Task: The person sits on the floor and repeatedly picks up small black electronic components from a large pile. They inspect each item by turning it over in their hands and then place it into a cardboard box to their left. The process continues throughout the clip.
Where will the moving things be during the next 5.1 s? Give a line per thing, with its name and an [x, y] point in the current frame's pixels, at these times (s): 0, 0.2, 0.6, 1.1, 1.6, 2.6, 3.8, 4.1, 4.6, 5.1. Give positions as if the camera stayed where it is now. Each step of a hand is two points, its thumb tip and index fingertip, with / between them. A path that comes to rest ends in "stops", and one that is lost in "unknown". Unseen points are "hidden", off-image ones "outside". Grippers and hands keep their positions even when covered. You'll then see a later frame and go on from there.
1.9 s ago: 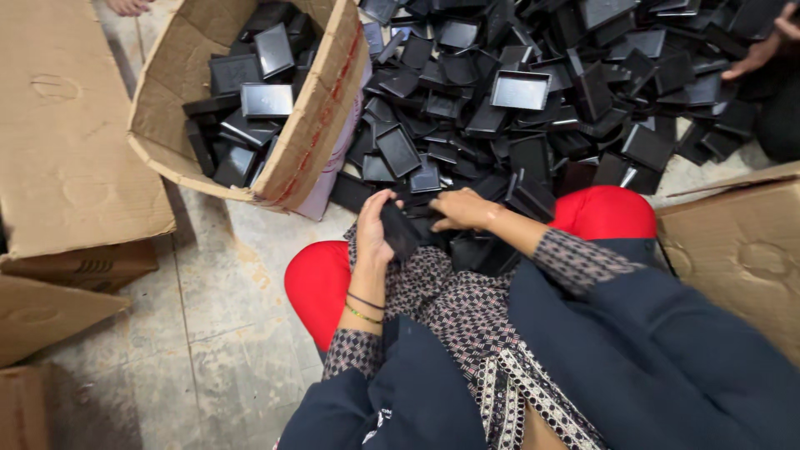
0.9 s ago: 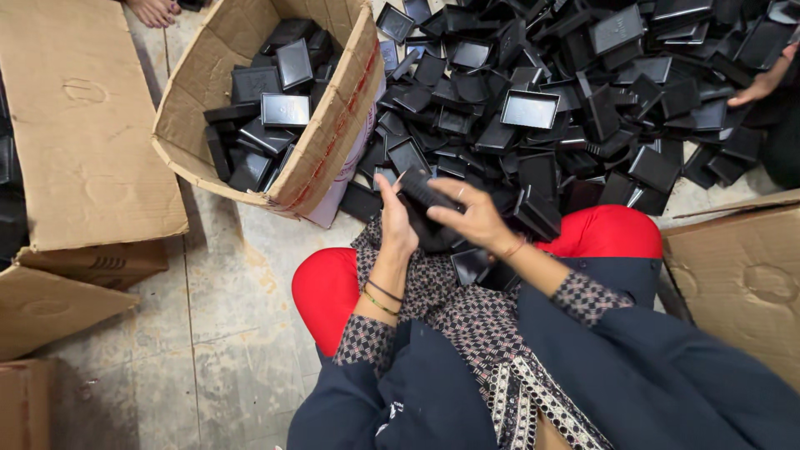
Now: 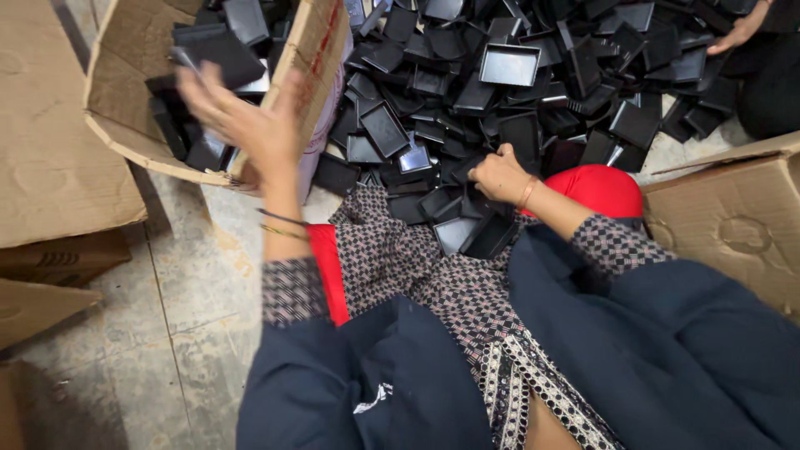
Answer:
black plastic case lid: [222, 53] [157, 72] stops
black plastic case half: [470, 171] [449, 178] [343, 194] [398, 207] [405, 181] [390, 172] [223, 64] stops
black plastic case half: hidden hidden hidden hidden hidden hidden [394, 176] [381, 191] [411, 160] [400, 163]
left hand: [303, 80]/[221, 75] [413, 168]/[373, 134] [319, 172]/[318, 158] [372, 169]/[383, 173] [403, 154]/[405, 146] [388, 162]/[368, 129] [387, 157]/[361, 144] [363, 169]/[354, 160] [406, 149]/[406, 140] [394, 151]/[380, 127]
right hand: [481, 185]/[480, 177] [456, 170]/[455, 164] [440, 200]/[439, 187] [438, 200]/[439, 183] [427, 206]/[425, 165] [420, 181]/[415, 158] [407, 169]/[409, 165] [442, 79]/[442, 76] [426, 191]/[423, 155] [409, 198]/[415, 159]

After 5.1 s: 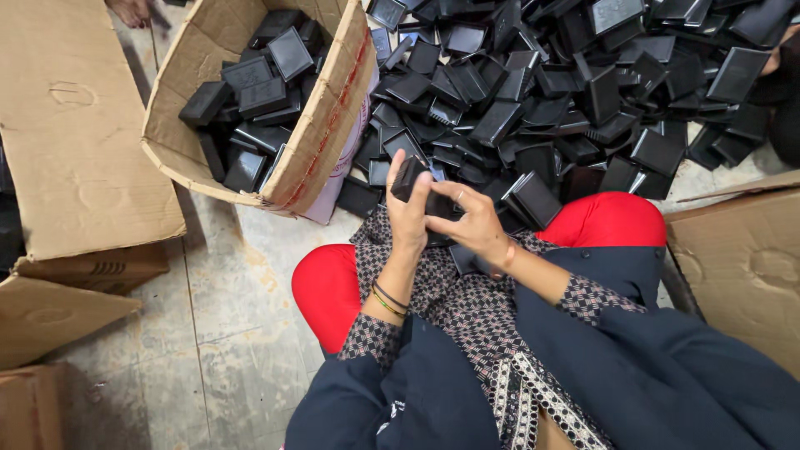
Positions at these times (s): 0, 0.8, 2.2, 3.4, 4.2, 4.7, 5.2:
black plastic case half: [419, 188] [213, 147] [213, 147] hidden hidden hidden hidden
black plastic case lid: hidden hidden [421, 169] [234, 86] stops
left hand: [415, 175]/[401, 153] [324, 141]/[347, 163] [404, 166]/[412, 170] [405, 151]/[398, 134] [473, 209]/[467, 205] [395, 171]/[379, 166] [423, 195]/[418, 190]
right hand: [428, 221]/[434, 184] [450, 170]/[450, 151] [431, 193]/[439, 157] [414, 187]/[404, 162] [442, 202]/[441, 189] [482, 131]/[479, 117] [488, 133]/[487, 102]

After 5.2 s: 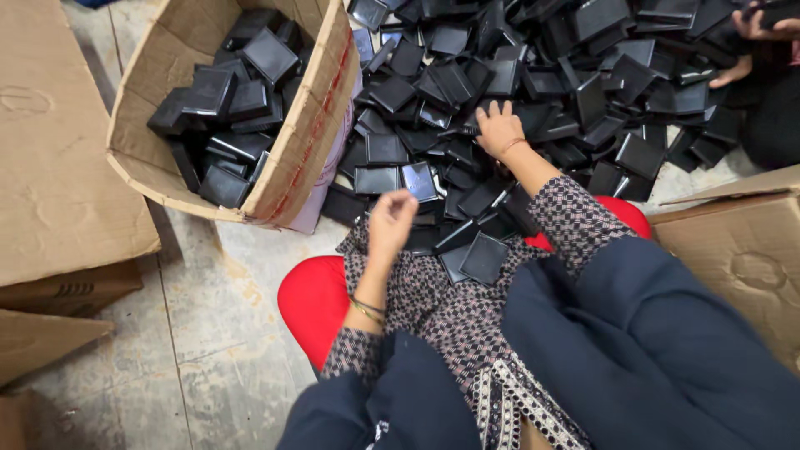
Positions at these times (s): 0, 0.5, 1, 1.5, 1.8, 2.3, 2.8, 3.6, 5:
black plastic case half: hidden [411, 207] [394, 210] [414, 205] [415, 211] [404, 208] [404, 201] [231, 95] hidden
ribbed black plastic case lid: hidden [418, 196] [419, 174] [422, 195] [422, 203] [405, 199] [407, 196] [231, 89] hidden
left hand: [410, 201]/[405, 195] [368, 181]/[411, 174] [347, 190]/[388, 168] [374, 176]/[406, 164] [371, 177]/[405, 168] [358, 170]/[381, 184] [346, 179]/[380, 179] [269, 96]/[206, 105] [401, 180]/[418, 177]
right hand: [474, 135]/[473, 105] [439, 228]/[432, 194] [433, 195]/[427, 172] [431, 215]/[425, 189] [424, 227]/[422, 192] [418, 225]/[420, 192] [421, 223]/[421, 187] [416, 185]/[402, 153] [433, 191]/[435, 174]

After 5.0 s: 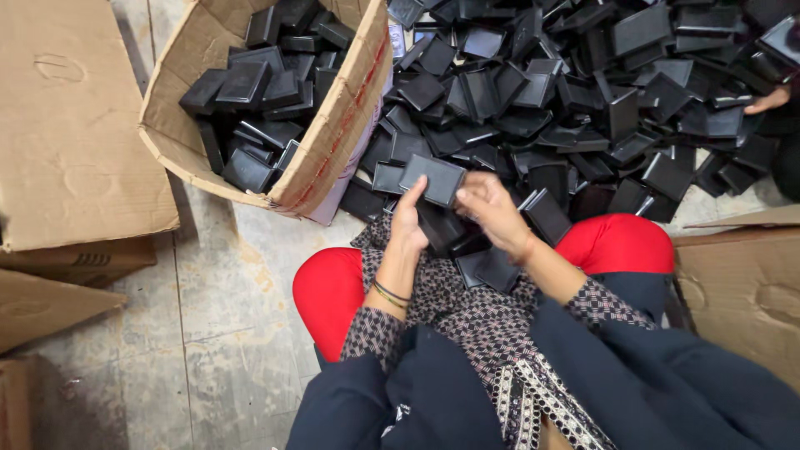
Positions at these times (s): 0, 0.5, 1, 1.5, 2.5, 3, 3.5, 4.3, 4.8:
black plastic case half: [438, 225] [420, 212] [411, 198] hidden hidden hidden hidden hidden hidden
black plastic case lid: [432, 180] [426, 201] [410, 190] [265, 157] [265, 157] [265, 157] hidden hidden hidden
black plastic case: hidden hidden hidden hidden [429, 186] [425, 206] [304, 97] hidden hidden
black plastic case half: hidden hidden hidden hidden hidden hidden hidden [409, 218] [435, 213]
ribbed black plastic case lid: hidden hidden hidden hidden hidden hidden hidden [531, 79] [448, 197]
left hand: [422, 179]/[439, 178] [374, 172]/[405, 162] [389, 168]/[372, 177] [412, 173]/[392, 160] [379, 161]/[414, 149] [376, 176]/[414, 170] [333, 107]/[276, 102] [360, 184]/[399, 175] [406, 170]/[433, 165]
right hand: [455, 194]/[457, 177] [432, 225]/[431, 193] [448, 215]/[444, 193] [449, 114]/[454, 114] [434, 197]/[434, 167] [441, 239]/[444, 198] [525, 228]/[540, 193] [506, 98]/[504, 72] [450, 215]/[453, 185]

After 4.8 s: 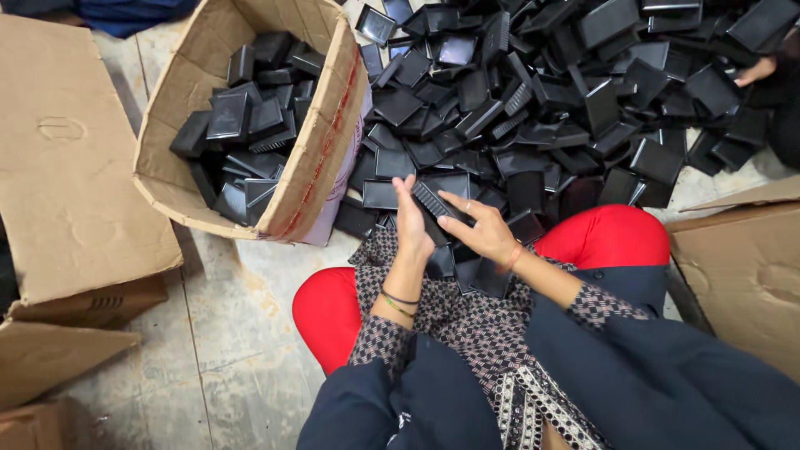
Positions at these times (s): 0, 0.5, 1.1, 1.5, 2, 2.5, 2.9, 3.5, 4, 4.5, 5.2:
black plastic case half: [429, 222] [429, 219] [349, 189] hidden hidden hidden hidden hidden hidden hidden hidden
ribbed black plastic case lid: [438, 206] [436, 211] [349, 180] [230, 112] stops
black plastic case half: hidden hidden hidden [460, 202] [411, 248] [440, 227] [422, 223] [273, 153] hidden hidden hidden
ribbed black plastic case lid: hidden hidden hidden hidden [516, 93] [453, 177] [428, 217] [273, 147] hidden hidden hidden
black plastic case half: hidden hidden hidden hidden hidden hidden hidden hidden [389, 209] [370, 245] [386, 239]
ribbed black plastic case lid: hidden hidden hidden hidden hidden hidden hidden hidden hidden [481, 143] [443, 192]
left hand: [395, 184]/[422, 175] [389, 185]/[421, 175] [349, 176]/[326, 183] [453, 205]/[432, 160] [391, 206]/[406, 214] [416, 176]/[438, 174] [370, 187]/[410, 174] [287, 139]/[254, 149] [372, 200]/[371, 179] [350, 224]/[351, 216] [338, 216]/[375, 201]
right hand: [440, 225]/[440, 194] [443, 233]/[441, 200] [478, 207]/[480, 186] [485, 194]/[478, 187] [512, 117]/[521, 91] [459, 210]/[457, 168] [440, 260]/[437, 215] [521, 177]/[526, 173] [494, 104]/[485, 86] [491, 154]/[494, 132] [464, 209]/[452, 173]

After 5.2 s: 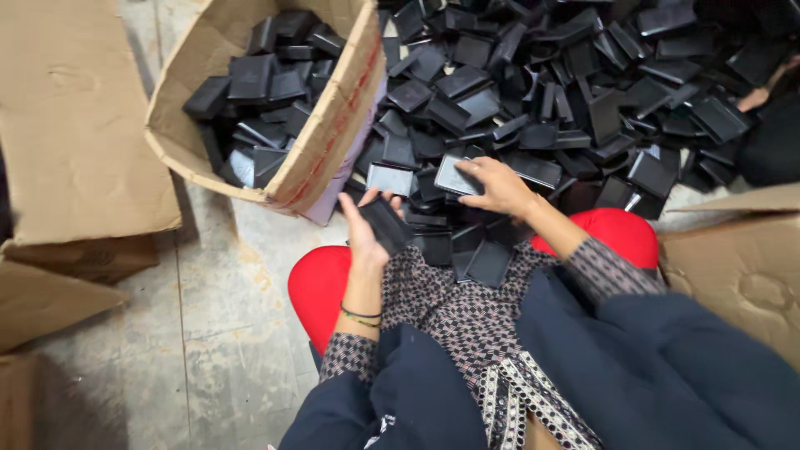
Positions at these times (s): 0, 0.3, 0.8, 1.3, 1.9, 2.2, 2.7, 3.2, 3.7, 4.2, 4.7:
black plastic case half: [385, 225] [420, 216] [434, 209] [440, 218] [425, 210] [287, 97] hidden hidden hidden hidden hidden
ribbed black plastic case lid: [446, 185] [428, 204] [440, 203] [445, 216] [425, 204] [285, 91] [251, 73] stops
glossy black case half with logo: [459, 175] [469, 188] [469, 188] [469, 188] [469, 188] [469, 188] [469, 188] [469, 188] [469, 188] [469, 188] hidden
black plastic case half: hidden hidden hidden hidden hidden hidden [428, 219] [401, 223] [427, 226] [285, 122] hidden
ribbed black plastic case lid: hidden hidden hidden hidden hidden hidden hidden [451, 181] [433, 221] [286, 116] hidden
left hand: [341, 197]/[379, 187] [390, 178]/[422, 173] [393, 177]/[428, 166] [401, 182]/[433, 179] [419, 187]/[388, 195] [353, 135]/[307, 124] [402, 193]/[415, 175] [364, 194]/[396, 185] [392, 184]/[422, 186] [301, 105]/[257, 111] [394, 185]/[406, 170]
right hand: [464, 203]/[457, 167] [432, 217]/[431, 189] [447, 229]/[444, 199] [445, 243]/[440, 215] [463, 232]/[457, 208] [541, 179]/[542, 166] [455, 215]/[449, 208] [462, 205]/[461, 177] [441, 253]/[442, 209] [469, 206]/[464, 169] [477, 188]/[479, 197]

